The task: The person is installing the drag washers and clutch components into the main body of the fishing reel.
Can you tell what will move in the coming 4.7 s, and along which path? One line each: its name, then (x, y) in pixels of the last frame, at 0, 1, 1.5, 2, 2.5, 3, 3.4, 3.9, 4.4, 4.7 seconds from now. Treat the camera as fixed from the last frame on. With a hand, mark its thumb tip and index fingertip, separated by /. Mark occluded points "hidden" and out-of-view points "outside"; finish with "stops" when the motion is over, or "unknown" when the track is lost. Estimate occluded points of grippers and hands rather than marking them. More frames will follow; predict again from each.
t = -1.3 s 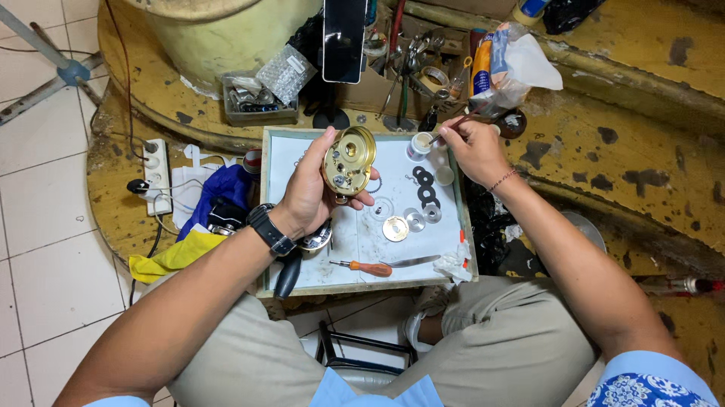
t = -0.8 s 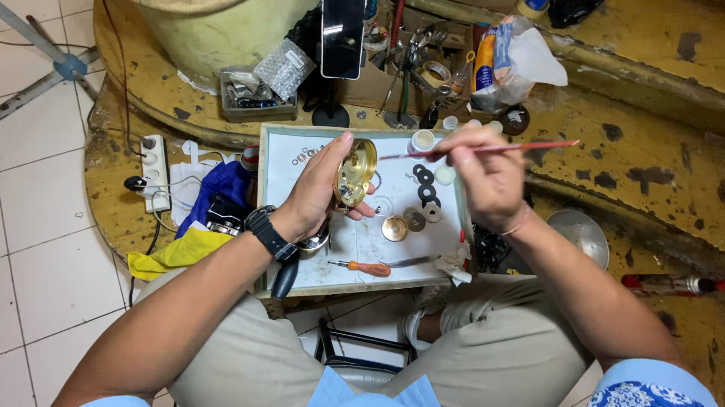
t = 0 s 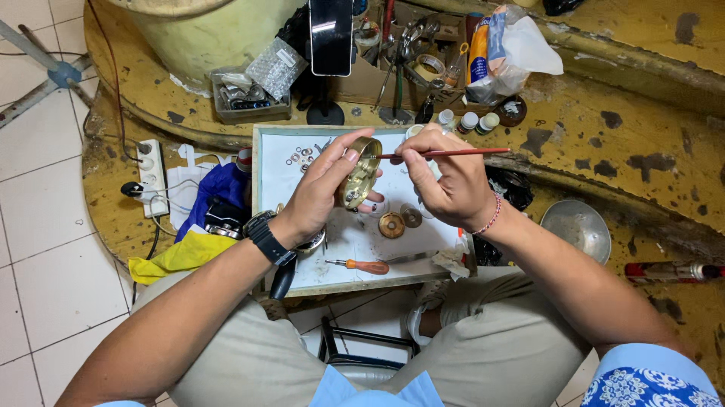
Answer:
gold fishing reel side plate: (360, 173) (353, 169) (352, 172) (350, 171) (316, 147) (335, 153) (347, 164) (357, 175) (366, 166) (361, 165)
thin red-handled brush: (442, 153) (430, 182) (419, 186) (419, 176) (455, 128) (444, 126) (503, 118) (448, 155) (456, 128) (468, 136)
left hand: (355, 154)/(371, 133) (314, 134)/(362, 126) (292, 136)/(357, 136) (297, 135)/(352, 135) (264, 119)/(320, 102) (312, 132)/(340, 111) (333, 138)/(353, 131) (351, 146)/(368, 142) (357, 158)/(363, 121) (332, 145)/(362, 131)
right hand: (405, 150)/(395, 154) (388, 168)/(387, 176) (383, 169)/(386, 181) (394, 154)/(394, 168) (450, 128)/(446, 125) (431, 128)/(431, 127) (467, 114)/(457, 120) (408, 154)/(400, 156) (427, 126)/(417, 138) (434, 128)/(427, 143)

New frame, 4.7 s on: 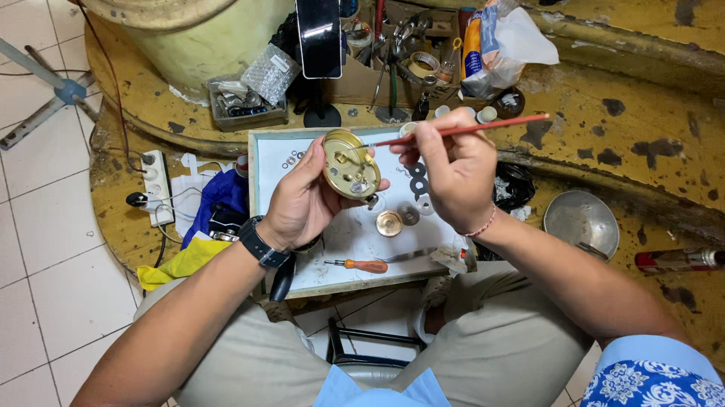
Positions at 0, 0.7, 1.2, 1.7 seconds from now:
gold fishing reel side plate: (350, 165) (342, 166) (336, 169) (328, 164)
thin red-handled brush: (451, 131) (470, 161) (434, 229) (486, 206)
left hand: (319, 147)/(349, 131) (311, 142)/(345, 115) (306, 143)/(348, 117) (295, 138)/(345, 123)
right hand: (416, 125)/(411, 140) (428, 153)/(419, 165) (400, 225)/(388, 220) (434, 185)/(425, 183)

